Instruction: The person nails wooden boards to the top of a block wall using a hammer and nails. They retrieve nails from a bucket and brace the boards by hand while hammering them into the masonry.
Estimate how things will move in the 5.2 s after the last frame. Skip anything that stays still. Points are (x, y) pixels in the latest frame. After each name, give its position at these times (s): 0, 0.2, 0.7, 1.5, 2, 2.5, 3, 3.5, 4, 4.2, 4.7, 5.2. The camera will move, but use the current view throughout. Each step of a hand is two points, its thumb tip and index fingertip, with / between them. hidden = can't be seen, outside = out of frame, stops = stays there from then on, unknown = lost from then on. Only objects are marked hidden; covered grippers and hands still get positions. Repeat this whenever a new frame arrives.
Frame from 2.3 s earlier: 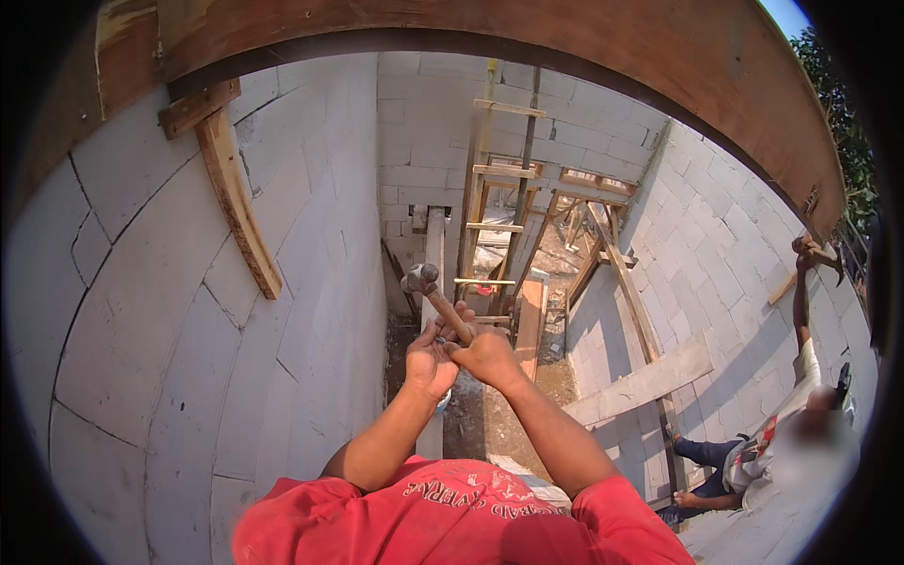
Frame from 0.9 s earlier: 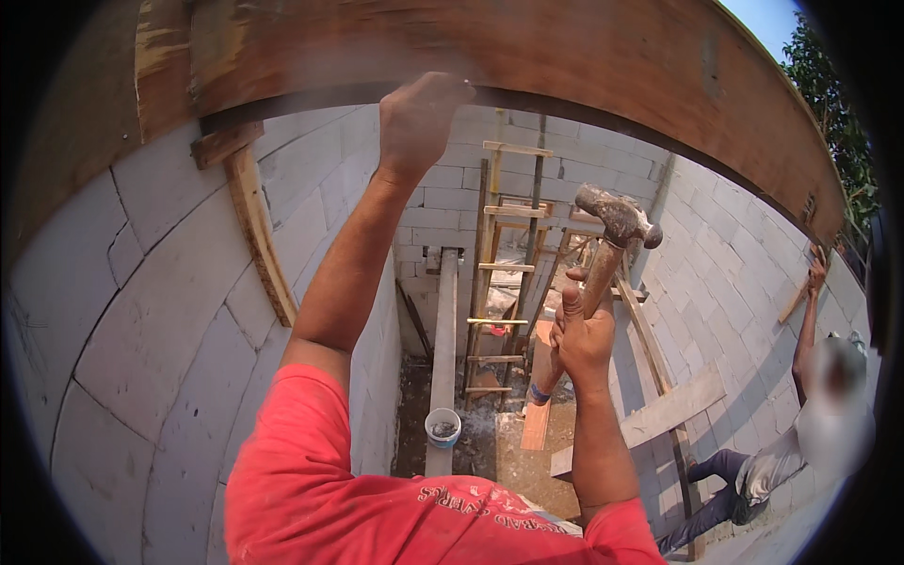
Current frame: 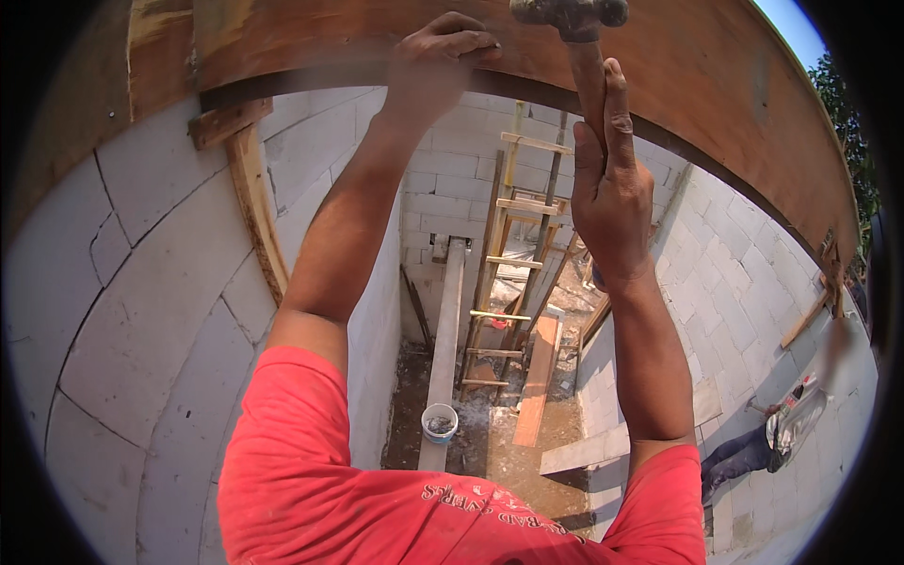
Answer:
ball-peen hammer with wooden handle: (590, 88) (568, 90) (623, 66) (646, 23) outside outside (543, 20) (600, 71) (563, 92) (689, 108) (512, 109) (601, 184)
left hand: (493, 50)/(490, 42) (493, 49)/(496, 39) (394, 61)/(420, 91) (426, 50)/(383, 51) (425, 45)/(373, 41) (426, 45)/(375, 38) (425, 45)/(369, 38) (406, 76)/(418, 104) (414, 55)/(431, 79) (413, 55)/(431, 75) (409, 55)/(428, 80) (404, 92)/(448, 104)
right hand: (570, 131)/(608, 69) (569, 136)/(596, 73) (599, 115)/(652, 49) (634, 22)/outside outside outside outside (600, 118)/(617, 37) (570, 131)/(591, 68) (585, 130)/(641, 78) (537, 151)/(552, 86) (562, 209)/(581, 165)

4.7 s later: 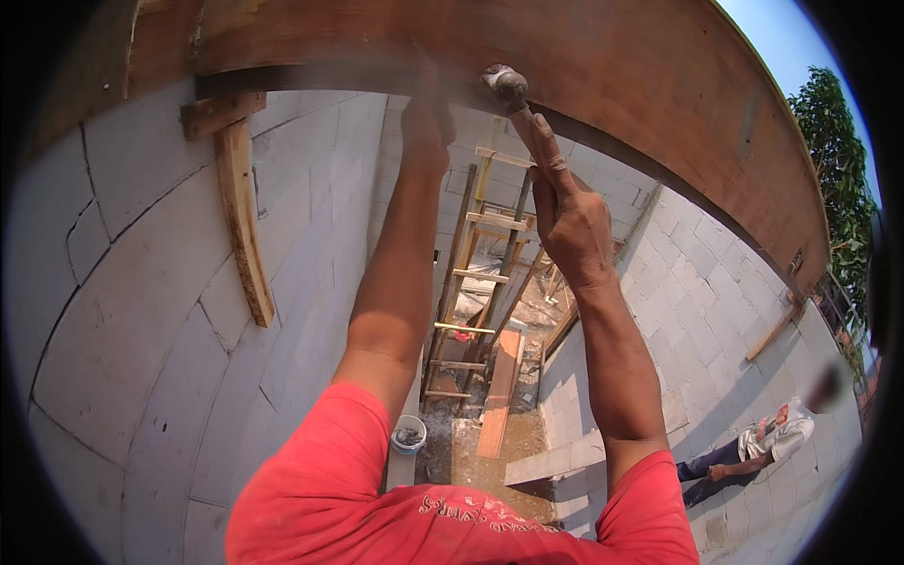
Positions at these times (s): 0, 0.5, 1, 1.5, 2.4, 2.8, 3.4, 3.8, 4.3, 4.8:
ball-peen hammer with wooden handle: (531, 137) (606, 215) (484, 435) (507, 446) (553, 447) (581, 449) (582, 419) (688, 321) (690, 224) (668, 204)
small steel nail: hidden hidden hidden hidden (526, 449) (554, 400) (661, 133) (678, 152) (666, 155) (657, 142)
left hand: (430, 68)/(439, 95) (416, 104)/(454, 121) (479, 421)/(492, 427) (485, 435)/(495, 443) (515, 458)/(519, 443) (545, 393)/(544, 384) (635, 123)/(632, 109) (645, 131)/(646, 133) stops
right hand: (548, 179)/(574, 121) (566, 236)/(588, 196) (484, 449)/(488, 449) (505, 460)/(510, 463) (528, 453)/(536, 458) (563, 449)/(565, 446) (595, 435)/(568, 413) (673, 332)/(672, 302) (664, 238)/(705, 218) (660, 228)/(691, 204)

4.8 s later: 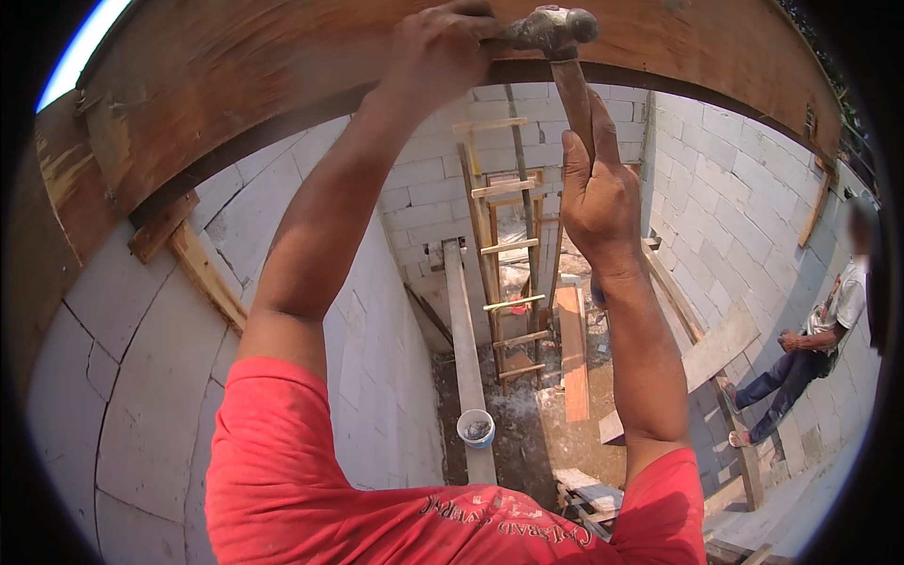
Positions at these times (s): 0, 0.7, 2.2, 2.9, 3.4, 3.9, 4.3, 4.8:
ball-peen hammer with wooden handle: (575, 106) (734, 130) (534, 372) (587, 436) (651, 428) (754, 314) (762, 173) (749, 160)
small steel nail: hidden hidden hidden hidden (720, 153) (741, 85) (740, 89) (732, 86)
left hand: (502, 43)/(507, 42) (382, 76)/(412, 94) (506, 354)/(521, 352) (559, 419)/(569, 428) (688, 149)/(684, 139) (709, 72)/(699, 63) (714, 77)/(705, 65) (706, 80)/(694, 67)
right hand: (580, 142)/(609, 89) (675, 145)/(702, 94) (534, 393)/(541, 380) (573, 445)/(579, 449) (632, 424)/(633, 424) (742, 322)/(741, 297) (759, 184)/(765, 167) (737, 165)/(746, 154)

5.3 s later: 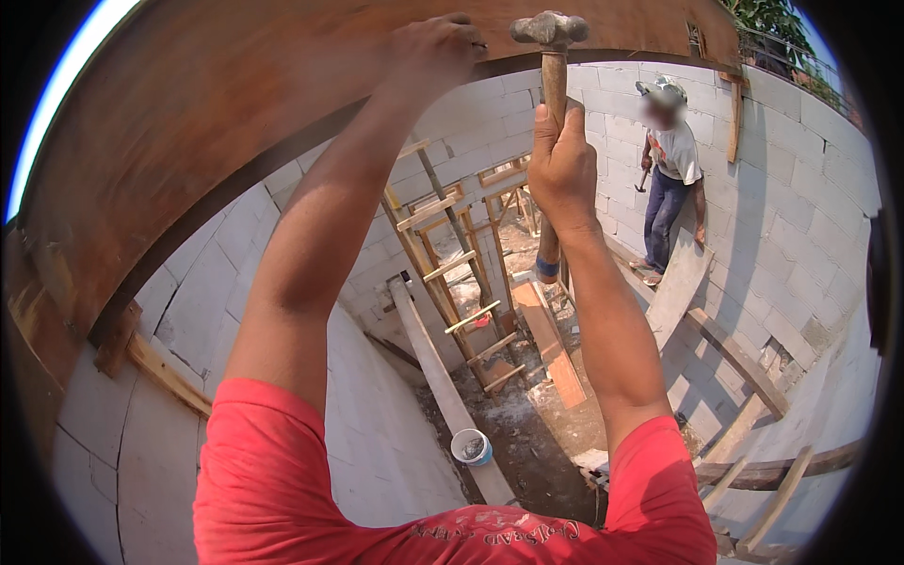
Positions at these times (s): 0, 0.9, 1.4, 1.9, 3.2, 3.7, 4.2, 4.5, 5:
ball-peen hammer with wooden handle: (554, 106) (536, 90) (539, 96) (557, 111) (587, 441) (599, 447) (612, 415) (588, 421) (572, 329)
small steel nail: (480, 47) (449, 58) (449, 58) (449, 58) hidden hidden hidden hidden hidden
small steel nail: hidden hidden hidden hidden hidden (579, 452) (614, 106) (585, 22) (578, 31)
left hand: (486, 53)/(475, 40) (386, 78)/(397, 101) (386, 82)/(396, 89) (384, 81)/(398, 98) (557, 428)/(570, 424) (576, 450)/(579, 442) (593, 121)/(593, 113) (570, 23)/(570, 23) (571, 28)/(567, 26)
right hand: (540, 110)/(548, 111) (522, 109)/(535, 106) (527, 100)/(544, 105) (514, 117)/(531, 120) (574, 448)/(579, 448) (585, 456)/(589, 456) (592, 412)/(596, 411) (574, 420)/(577, 419) (564, 340)/(576, 315)

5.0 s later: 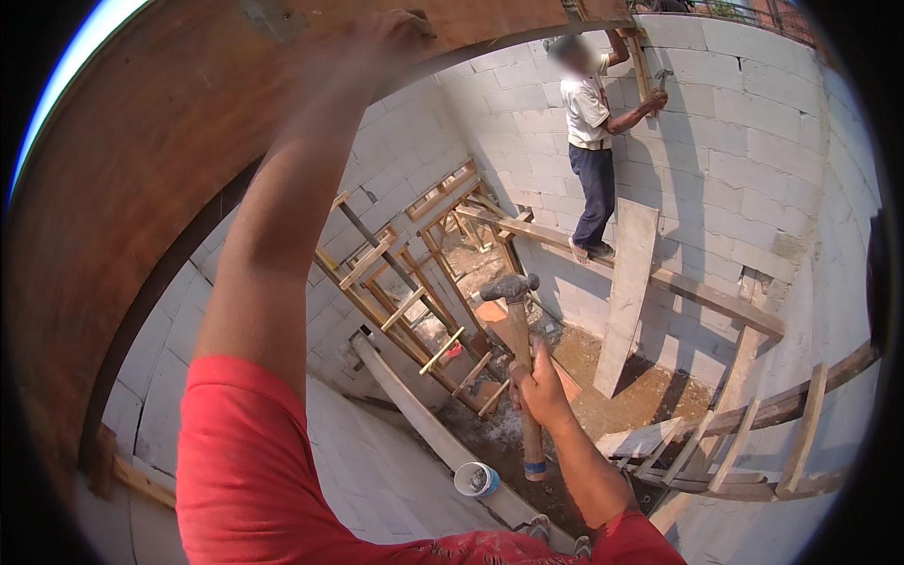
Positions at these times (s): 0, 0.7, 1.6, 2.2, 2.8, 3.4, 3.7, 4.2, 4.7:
ball-peen hammer with wooden handle: (521, 353) (481, 211) (501, 77) (498, 73) (515, 70) (493, 67) (597, 33) (480, 91) (524, 164)
small steel nail: (428, 34) (438, 36) (441, 31) (451, 28) (432, 34) (432, 34) (432, 34) hidden hidden
left hand: (430, 35)/(427, 33) (439, 32)/(434, 33) (441, 33)/(433, 31) (434, 30)/(430, 34) (436, 53)/(415, 43) (467, 105)/(446, 107) (468, 422)/(455, 422) (433, 539)/(425, 542) (481, 500)/(480, 499)
right hand: (515, 368)/(522, 337) (476, 220)/(487, 191) (494, 74)/(518, 37) (493, 77)/(510, 40) (509, 70)/(535, 32) (511, 60)/(541, 29) (544, 41)/(588, 18) (486, 83)/(510, 42) (513, 178)/(531, 141)

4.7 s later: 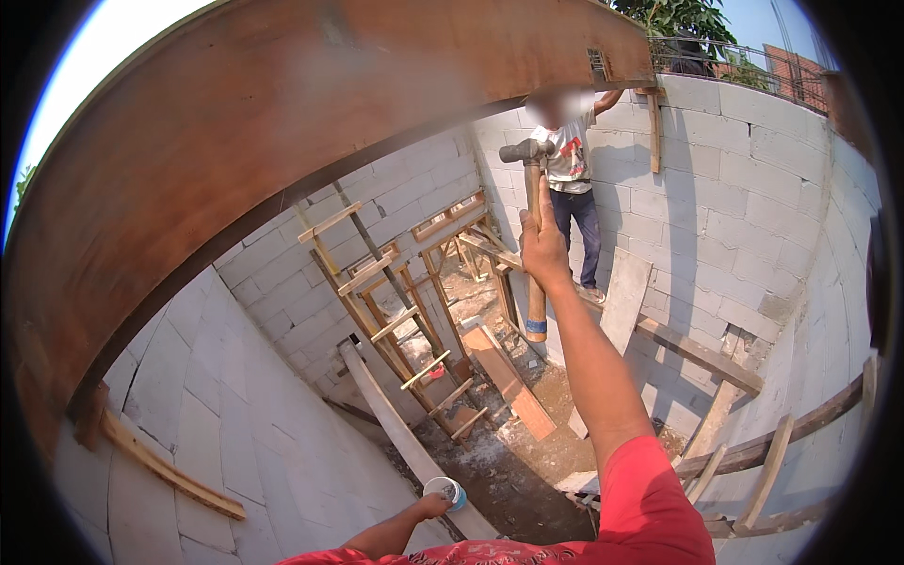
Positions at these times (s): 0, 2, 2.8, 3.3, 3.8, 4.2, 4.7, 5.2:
ball-peen hammer with wooden handle: (534, 212) outside (604, 564) (569, 549) (537, 549) (534, 545) (525, 533) (519, 531)
left hand: (449, 509)/(449, 509) (251, 287)/(257, 278) (449, 536)/(455, 539) (421, 560)/(426, 559) (429, 496)/(431, 497) (443, 499)/(444, 497) (454, 499)/(449, 498) (455, 500)/(450, 501)
right hand: (523, 223)/(542, 193) outside outside (567, 561)/(581, 559) (531, 559)/(548, 553) (530, 551)/(542, 546) (518, 535)/(535, 534) (514, 533)/(528, 532)

